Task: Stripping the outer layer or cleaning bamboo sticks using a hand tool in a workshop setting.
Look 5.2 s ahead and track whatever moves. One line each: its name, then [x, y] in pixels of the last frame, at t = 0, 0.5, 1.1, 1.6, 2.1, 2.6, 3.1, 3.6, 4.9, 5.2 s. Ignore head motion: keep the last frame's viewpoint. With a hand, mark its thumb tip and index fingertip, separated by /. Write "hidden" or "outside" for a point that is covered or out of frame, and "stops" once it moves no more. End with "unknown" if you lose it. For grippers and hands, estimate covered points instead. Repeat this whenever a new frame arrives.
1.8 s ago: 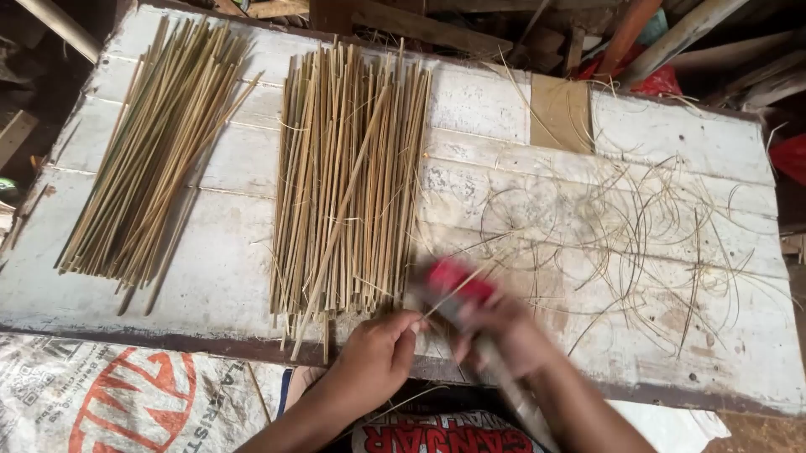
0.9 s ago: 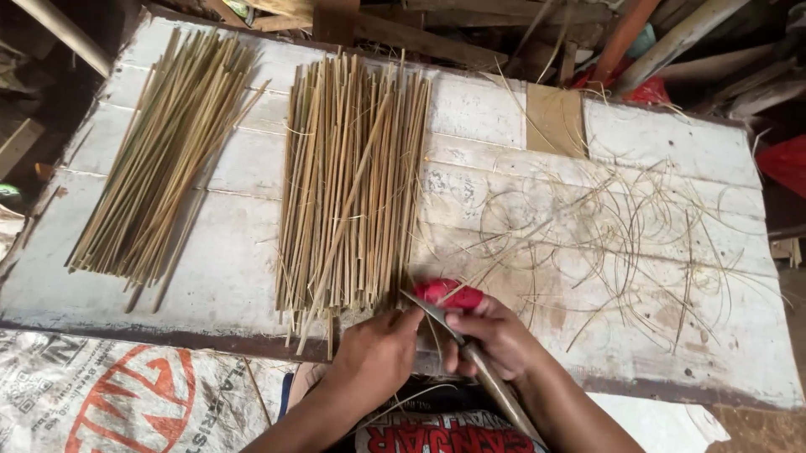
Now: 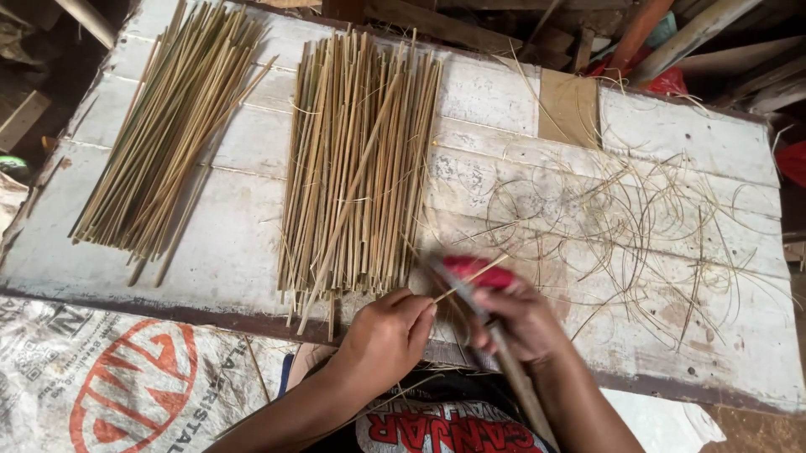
long-handled knife: [500, 349] [601, 325] [547, 332] [601, 288] [434, 255] [497, 291] [543, 327] [608, 324] [508, 365] [633, 310]
thin bamboo stick: [409, 315] [507, 276] [460, 276] [338, 280] hidden hidden hidden hidden hidden hidden
thin bamboo stick: [351, 199] [351, 199] [351, 199] [351, 199] [351, 199] [358, 187] [499, 248] [510, 266] [515, 242] [507, 278]
left hand: [429, 308]/[431, 311] [394, 331]/[397, 340] [359, 327]/[368, 331] [233, 355]/[244, 349] [139, 206]/[141, 213] [322, 263]/[311, 263] [402, 313]/[405, 301] [401, 321]/[408, 318] [434, 314]/[442, 316] [402, 334]/[411, 336]
right hand: [474, 296]/[448, 268] [599, 255]/[587, 224] [527, 265]/[516, 246] [608, 196]/[598, 183] [374, 176]/[362, 158] [478, 233]/[458, 209] [532, 255]/[513, 229] [593, 225]/[586, 239] [497, 257]/[497, 251] [631, 224]/[619, 209]

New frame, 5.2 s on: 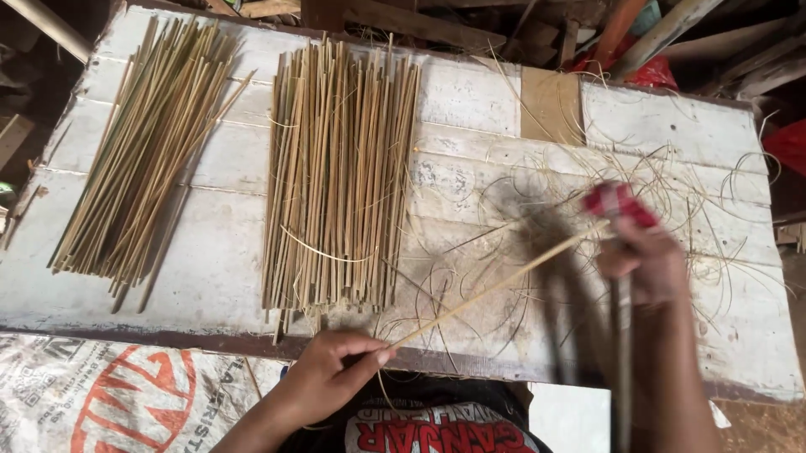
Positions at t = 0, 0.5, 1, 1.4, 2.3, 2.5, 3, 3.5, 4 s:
long-handled knife: [621, 315] [603, 333] [594, 347] [508, 364] [482, 362] [589, 338] [625, 328] [591, 337] [630, 339]
thin bamboo stick: [494, 287] [498, 271] [502, 267] [511, 255] [514, 265] [498, 273] [487, 267] [501, 271] [500, 279]
left hand: [386, 353]/[397, 353] [395, 339]/[402, 338] [401, 339]/[411, 331] [414, 313]/[422, 305] [418, 303]/[421, 303] [397, 325]/[398, 321] [382, 321]/[383, 311] [396, 329]/[399, 322] [383, 331]/[384, 327]
right hand: [614, 228]/[602, 212] [571, 248]/[557, 225] [566, 245]/[545, 228] [464, 293]/[437, 267] [460, 301]/[439, 270] [557, 258]/[546, 222] [610, 244]/[610, 229] [565, 252]/[550, 236] [617, 237]/[607, 204]

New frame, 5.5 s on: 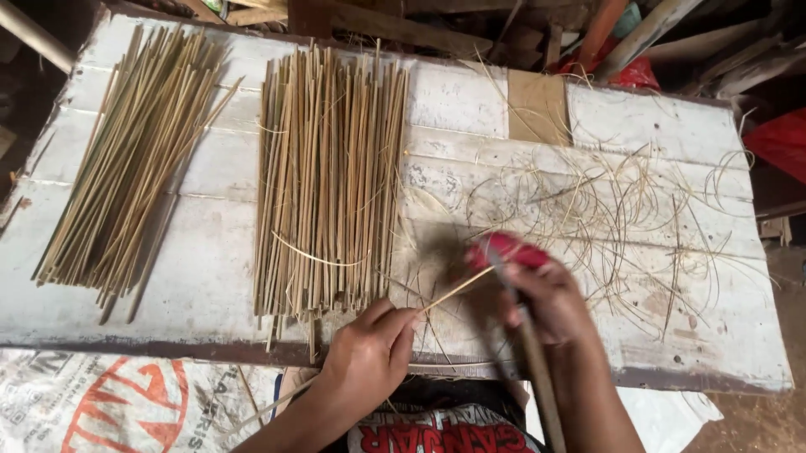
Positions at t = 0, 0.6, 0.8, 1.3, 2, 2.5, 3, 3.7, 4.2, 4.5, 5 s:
long-handled knife: [531, 350] [492, 381] [550, 336] [602, 314] [529, 336] [542, 348] [548, 340] [582, 319] [558, 317] [572, 321] [563, 309]
thin bamboo stick: [409, 318] [420, 339] [416, 337] [428, 214] [318, 292] [424, 287] [476, 262] [476, 272] [469, 258] [464, 272] [475, 263]
left hand: [407, 319]/[415, 317] [426, 340]/[429, 353] [428, 338]/[414, 363] [408, 247]/[425, 260] [382, 274]/[393, 268] [399, 307]/[406, 289] [403, 317]/[408, 315] [403, 329]/[412, 324] [398, 326]/[406, 330] [397, 327]/[405, 325] [400, 330]/[411, 318]
right hand: [505, 269]/[488, 246] [468, 325]/[448, 301] [519, 284]/[509, 240] [614, 256]/[593, 228] [525, 274]/[492, 238] [516, 273]/[502, 241] [525, 269]/[516, 215] [555, 223]/[534, 196] [527, 243]/[520, 193] [535, 229]/[522, 209] [542, 225]/[527, 217]

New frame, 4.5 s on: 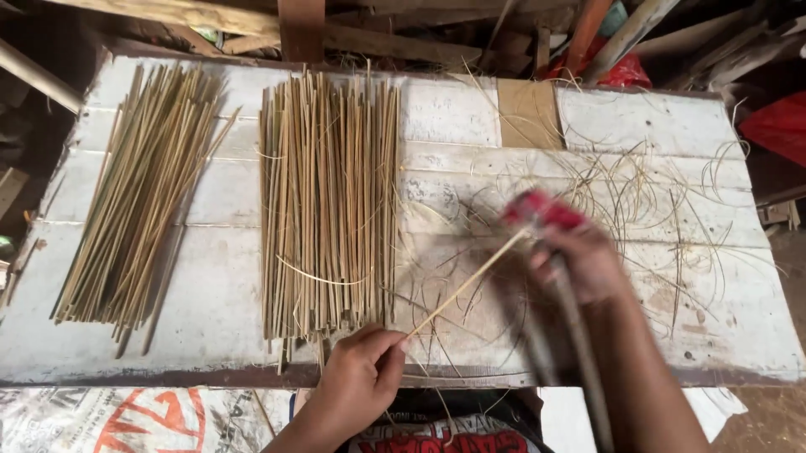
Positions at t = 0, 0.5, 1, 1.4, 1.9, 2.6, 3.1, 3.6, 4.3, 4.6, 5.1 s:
long-handled knife: [576, 327] [565, 315] [584, 326] [622, 314] [539, 348] [550, 340] [497, 373] [516, 354] [432, 284] [527, 294] [567, 348]
thin bamboo stick: [466, 284] [476, 275] [463, 265] [474, 277] [473, 277] [446, 296] [372, 352] [346, 359] hidden hidden hidden
thin bamboo stick: [195, 172] [195, 172] [195, 172] [195, 172] [195, 172] [195, 172] [195, 172] [195, 172] [194, 193] [194, 202] [193, 216]
left hand: [404, 343]/[411, 340] [406, 347]/[416, 334] [406, 323]/[411, 320] [398, 331]/[405, 335] [404, 319]/[409, 324] [388, 332]/[389, 341] [409, 328]/[412, 324] [391, 328]/[393, 333] [180, 146]/[146, 124] [218, 150]/[184, 112] [264, 114]/[268, 106]
right hand: [532, 238]/[518, 218] [539, 234]/[523, 226] [559, 259]/[560, 218] [603, 235]/[593, 204] [511, 266]/[506, 240] [513, 270]/[502, 257] [464, 304]/[463, 258] [480, 279]/[465, 259] [389, 229]/[371, 212] [510, 245]/[498, 238] [563, 301]/[550, 272]

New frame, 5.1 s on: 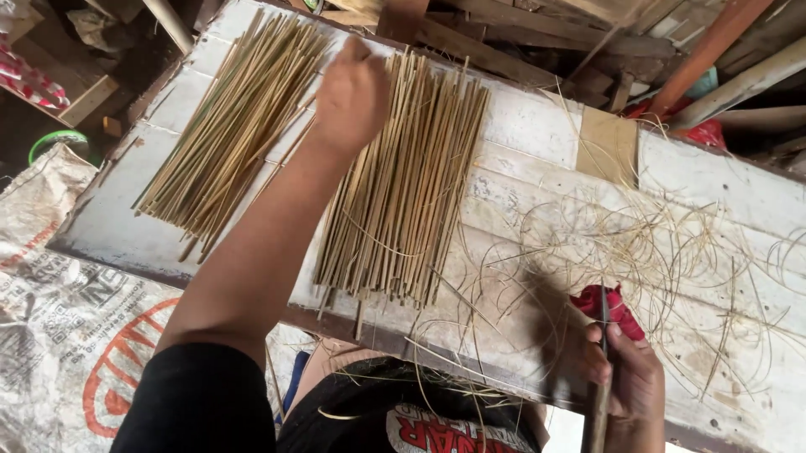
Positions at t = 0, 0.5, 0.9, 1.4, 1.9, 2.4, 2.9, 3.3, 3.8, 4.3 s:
long-handled knife: [603, 377] [597, 382] [612, 386] [635, 404] [668, 407] [660, 409] [608, 394] [606, 393] [568, 406] [588, 404]
thin bamboo stick: hidden hidden hidden hidden hidden hidden [439, 175] [460, 159] [518, 315] [550, 295]
thin bamboo stick: [287, 157] [284, 146] [267, 169] stops
curly bamboo shavings: [617, 264] [617, 264] [617, 264] [626, 258] [655, 198] [672, 181] stops
left hand: [376, 81]/[380, 75] [313, 142]/[294, 145] [420, 207]/[408, 206] [513, 344]/[510, 355] [623, 173]/[627, 171] [528, 151]/[534, 163] [418, 238]/[410, 224] [431, 220]/[423, 214] [485, 333]/[491, 329] [470, 337]/[476, 341]
right hand: [610, 332]/[603, 300] [600, 340]/[597, 308] [621, 337]/[612, 311] [654, 354]/[643, 348] [693, 368]/[682, 351] [680, 369]/[675, 348] [620, 347]/[606, 317] [615, 351]/[608, 344] [553, 327]/[554, 291] [575, 318]/[586, 275]

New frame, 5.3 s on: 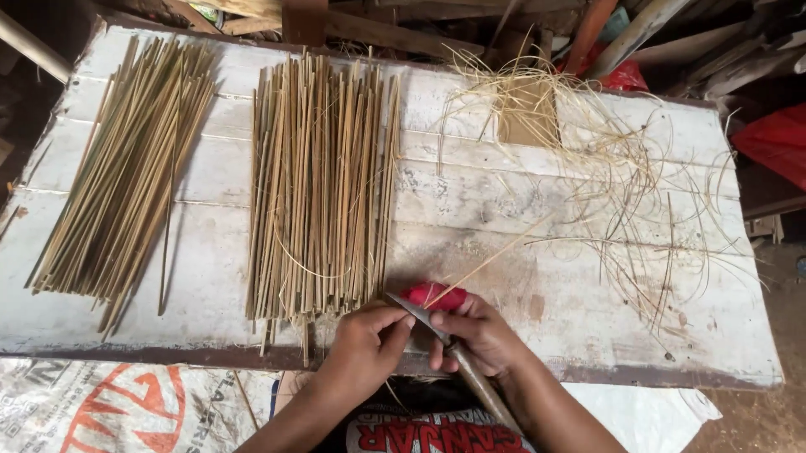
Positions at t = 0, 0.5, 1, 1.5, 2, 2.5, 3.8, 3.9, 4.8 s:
long-handled knife: [466, 367] [486, 372] [479, 362] [482, 353] [504, 350] [525, 343] [465, 358] [492, 347] [541, 347]
thin bamboo stick: [472, 273] [468, 278] [455, 268] [465, 272] [456, 274] [449, 276] [371, 334] [370, 341] [383, 338]
left hand: [409, 329]/[417, 322] [407, 330]/[411, 328] [395, 317]/[403, 309] [390, 311]/[396, 311] [389, 306]/[391, 308] [380, 315]/[383, 309] [398, 309]/[413, 303] [402, 315]/[410, 312] [415, 323]/[419, 332]
right hand: [447, 312]/[446, 278] [449, 310]/[442, 300] [449, 297]/[437, 282] [454, 293]/[444, 277] [466, 281]/[450, 251] [492, 266]/[480, 242] [439, 298]/[428, 289] [460, 284]/[446, 266] [520, 271]/[507, 235]

